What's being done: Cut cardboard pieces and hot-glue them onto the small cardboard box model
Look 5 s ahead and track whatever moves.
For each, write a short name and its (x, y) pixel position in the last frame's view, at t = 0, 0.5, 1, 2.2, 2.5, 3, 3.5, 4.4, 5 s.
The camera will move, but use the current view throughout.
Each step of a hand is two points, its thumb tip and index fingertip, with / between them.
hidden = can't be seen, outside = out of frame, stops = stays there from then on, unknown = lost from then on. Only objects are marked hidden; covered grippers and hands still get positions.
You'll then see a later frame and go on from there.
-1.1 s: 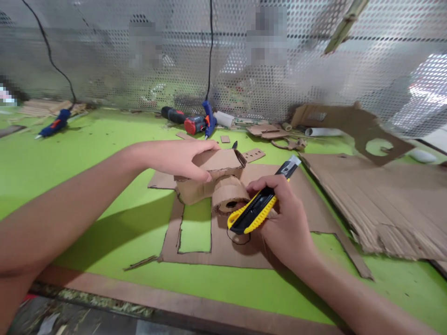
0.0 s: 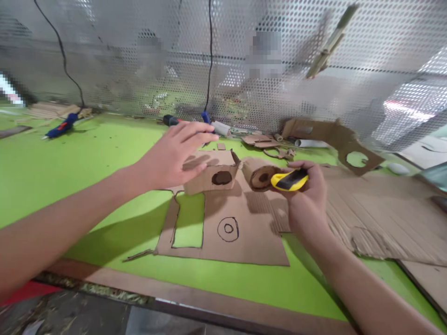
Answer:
yellow and black utility knife: (290, 180) (302, 173) hidden (298, 215) (282, 212) (271, 227) (257, 230) (270, 228) (270, 238)
cardboard cylinder lens: (257, 174) (262, 177) (262, 177) (253, 202) (242, 211) (226, 213) (223, 215) (224, 216) (223, 223)
left hand: (206, 169)/(220, 147) (211, 252)/(230, 234) (208, 245)/(223, 232) (210, 215)/(218, 204) (222, 220)/(225, 207) (210, 217)/(216, 209) (216, 234)/(204, 229) (217, 251)/(225, 191) (213, 254)/(224, 194)
right hand: (268, 182)/(289, 167) (285, 174)/(312, 165) unknown

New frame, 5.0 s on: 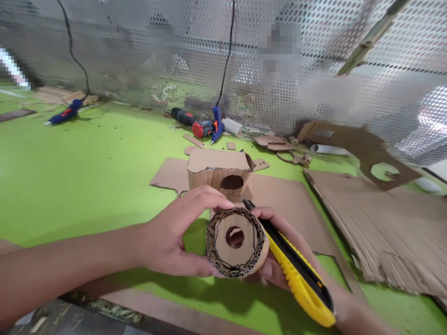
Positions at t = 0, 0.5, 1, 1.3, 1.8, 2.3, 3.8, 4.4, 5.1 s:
yellow and black utility knife: (293, 265) (271, 257) (285, 268) (288, 255) (271, 249) (256, 234) (251, 237) stops
cardboard cylinder lens: (237, 242) (215, 229) (153, 135) (159, 145) (155, 152) stops
small cardboard box model: (219, 173) (219, 173) (219, 173) (219, 173) (219, 173) (217, 173) (209, 167) (210, 163) (209, 162)
flat cardboard panel with knobs: (272, 141) (272, 141) (272, 141) (272, 141) (272, 141) (272, 141) (272, 141) (275, 140) (282, 133)
left hand: (224, 282)/(241, 208) (211, 270)/(218, 201) (167, 165)/(147, 118) (174, 153)/(156, 130) (180, 155)/(181, 130) (201, 182)/(191, 146) (198, 174)/(194, 155) stops
right hand: (254, 263)/(252, 217) (239, 262)/(249, 223) (247, 262)/(248, 233) (256, 237)/(260, 221) (248, 237)/(245, 226) (270, 241)/(241, 213) (264, 226)/(242, 216) (276, 150)/(281, 142) (292, 125)/(294, 131)

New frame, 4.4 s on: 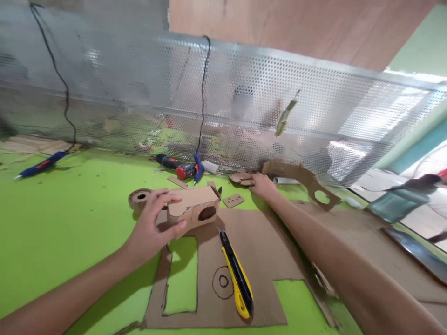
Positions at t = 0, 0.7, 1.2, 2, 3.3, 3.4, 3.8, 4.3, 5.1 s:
small cardboard box model: (193, 207) (192, 206) (190, 207) (169, 198) (172, 202) (174, 205) (175, 207) (179, 210) (179, 210)
flat cardboard panel with knobs: (244, 178) (246, 175) (235, 201) (238, 205) (232, 206) (233, 206) (232, 207) stops
left hand: (182, 218)/(179, 201) (182, 216)/(182, 200) (181, 217)/(177, 194) (161, 207)/(129, 187) (164, 204)/(135, 189) (165, 202)/(137, 188) (167, 204)/(142, 190) (170, 207)/(146, 188) (171, 208)/(149, 189)
right hand: (246, 185)/(248, 179) (252, 169)/(254, 173) (241, 208)/(247, 192) (249, 199)/(248, 198) (246, 202)/(247, 200) (246, 202)/(247, 200) (243, 206)/(247, 201) (242, 210)/(248, 202) (237, 214)/(245, 199)

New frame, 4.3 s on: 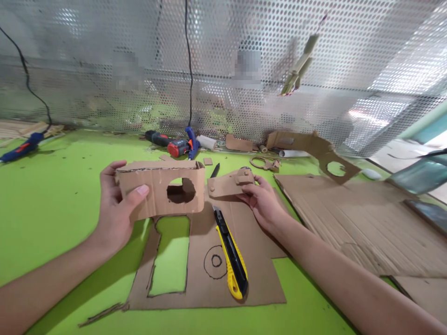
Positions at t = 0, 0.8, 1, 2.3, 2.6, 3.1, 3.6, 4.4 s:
small cardboard box model: (162, 189) (163, 189) (163, 189) (160, 183) (158, 182) (185, 190) (187, 208) (181, 223)
flat cardboard panel with knobs: (230, 184) (228, 186) (228, 186) (232, 181) (237, 179) (231, 179) stops
left hand: (152, 186)/(124, 166) (152, 186)/(128, 167) (152, 188)/(126, 167) (160, 194)/(130, 164) (162, 194)/(127, 165) (182, 244)/(145, 186) (168, 213)/(145, 174) (173, 216)/(162, 186)
right hand: (241, 187)/(249, 177) (236, 191)/(245, 174) (236, 191)/(246, 175) (239, 188)/(243, 179) (253, 181)/(266, 162) (182, 262)/(201, 183) (211, 218)/(214, 174) (211, 224)/(212, 197)

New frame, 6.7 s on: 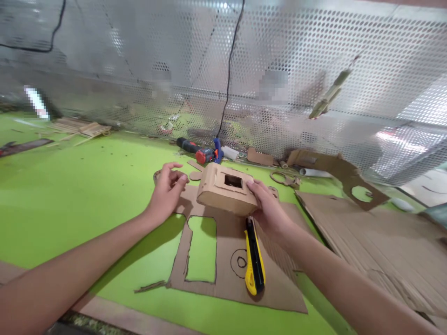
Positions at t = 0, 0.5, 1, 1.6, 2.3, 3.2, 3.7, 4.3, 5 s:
small cardboard box model: (227, 190) (206, 182) stops
blue hot glue gun: (218, 151) (218, 151) (218, 150) (230, 134) (229, 138) (228, 142) stops
left hand: (187, 177)/(182, 169) (185, 177)/(183, 172) (188, 180)/(192, 180) (189, 182)/(195, 181) stops
right hand: (245, 180)/(244, 182) (218, 164)/(219, 173) (216, 152)/(222, 151) (224, 137)/(230, 135) (222, 143)/(228, 130) (219, 145)/(229, 136) (219, 145)/(232, 137) (219, 148)/(229, 137) (217, 152)/(228, 138)

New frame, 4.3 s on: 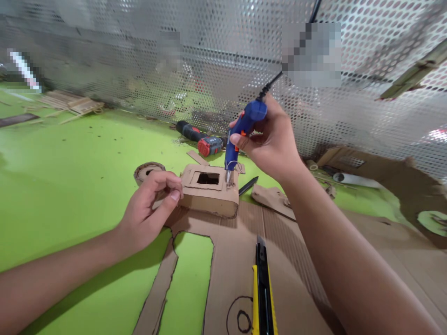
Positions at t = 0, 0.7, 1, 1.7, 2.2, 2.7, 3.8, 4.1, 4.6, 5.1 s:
blue hot glue gun: (241, 132) (240, 134) (238, 134) (244, 123) (293, 91) (281, 118) (221, 143) stops
left hand: (177, 192)/(182, 186) (177, 192)/(183, 186) (178, 193)/(184, 185) (177, 193)/(182, 185) (178, 193)/(182, 186) (176, 192)/(181, 185) (188, 215)/(182, 201) (197, 245)/(190, 216) (196, 267)/(196, 233) (206, 252)/(200, 220)
right hand: (226, 139)/(244, 122) (224, 144)/(243, 124) (223, 146)/(240, 126) (226, 138)/(244, 113) (271, 87)/(300, 86) (264, 116)/(289, 114) (186, 221)/(180, 227) (200, 253)/(191, 260) (198, 270)/(201, 268) (210, 259)/(217, 254)

